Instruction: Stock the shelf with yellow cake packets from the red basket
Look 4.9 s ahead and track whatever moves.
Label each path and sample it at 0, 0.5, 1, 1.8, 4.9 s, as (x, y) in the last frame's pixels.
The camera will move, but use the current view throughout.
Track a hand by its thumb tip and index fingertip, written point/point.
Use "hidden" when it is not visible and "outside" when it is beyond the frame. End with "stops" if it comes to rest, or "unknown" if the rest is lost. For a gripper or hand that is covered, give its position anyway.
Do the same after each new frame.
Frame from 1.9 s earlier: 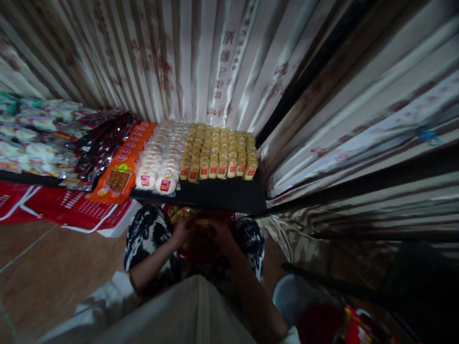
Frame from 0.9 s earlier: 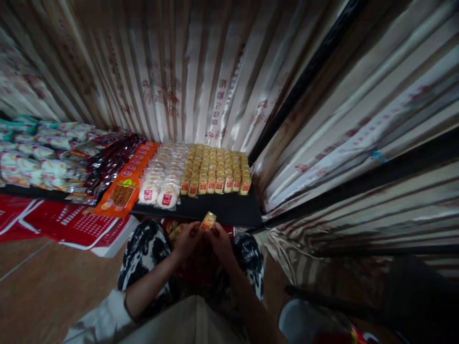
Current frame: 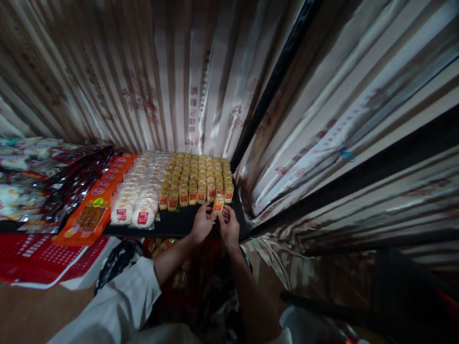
left hand: (214, 213)/(212, 205) (217, 212)/(220, 202) (219, 211)/(221, 201) (219, 210)/(221, 199) (167, 256)/(165, 249)
right hand: (219, 213)/(222, 206) (222, 204)/(222, 202) unknown

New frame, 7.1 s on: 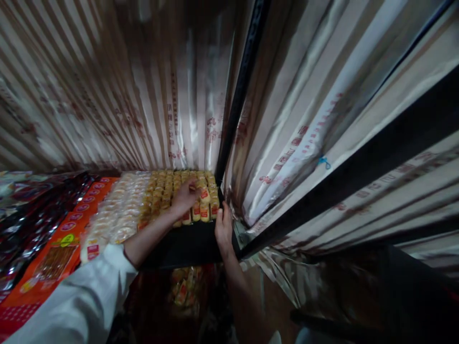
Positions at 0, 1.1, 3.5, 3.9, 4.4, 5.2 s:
yellow cake packet: (203, 194) hidden (215, 181) stops
yellow cake packet: hidden hidden hidden hidden (167, 293) (175, 271)
right hand: (221, 211)/(222, 202) (213, 210)/(218, 200) (165, 314)/(162, 309) (171, 296)/(169, 290) (174, 279)/(175, 283) (179, 275)/(182, 261)

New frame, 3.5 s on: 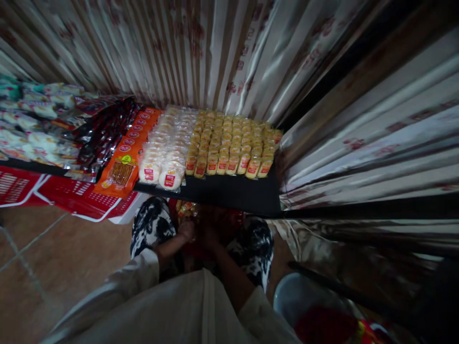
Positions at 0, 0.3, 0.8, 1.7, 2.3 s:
yellow cake packet: hidden hidden (213, 223) (224, 210) (254, 162)
left hand: (194, 232)/(198, 229) (199, 223)/(204, 217) (204, 233)/(210, 220) (217, 210)/(216, 203) (249, 162)/(248, 154)
right hand: (199, 232)/(196, 228) (207, 224)/(205, 220) (223, 217)/(220, 219) (230, 215)/(229, 205) (267, 176)/(276, 168)

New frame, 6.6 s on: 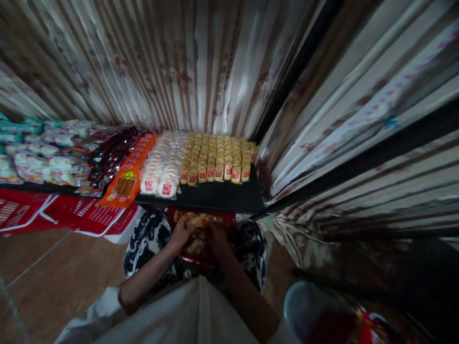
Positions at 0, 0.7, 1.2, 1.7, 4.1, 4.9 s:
yellow cake packet: (199, 222) (229, 174) (260, 151) (257, 153) (254, 159) (254, 159)
yellow cake packet: hidden hidden hidden hidden (193, 233) (204, 220)
left hand: (197, 224)/(195, 217) (225, 173)/(227, 165) (261, 152)/(264, 147) (257, 155)/(259, 153) unknown

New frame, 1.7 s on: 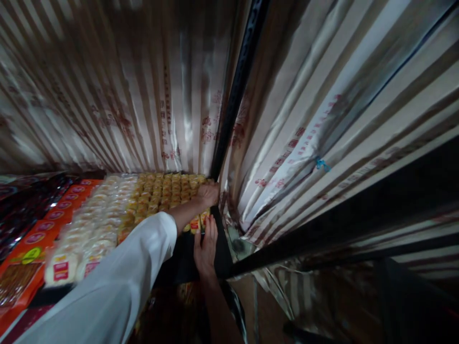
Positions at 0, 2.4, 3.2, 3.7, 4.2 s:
yellow cake packet: (214, 190) (211, 199) stops
yellow cake packet: hidden (139, 330) (150, 306) (185, 229) (215, 200)
right hand: (199, 231)/(206, 217) (140, 324)/(142, 319) (165, 305)/(166, 292) (196, 233)/(206, 218) (200, 232)/(205, 219)

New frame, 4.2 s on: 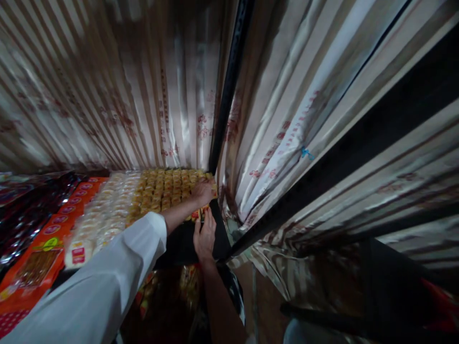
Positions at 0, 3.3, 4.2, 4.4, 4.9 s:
yellow cake packet: hidden hidden (160, 281) (167, 256) (204, 196)
right hand: (200, 220)/(205, 209) (148, 299)/(150, 301) (163, 287)/(173, 271) (184, 265)/(184, 253) (202, 224)/(207, 211)

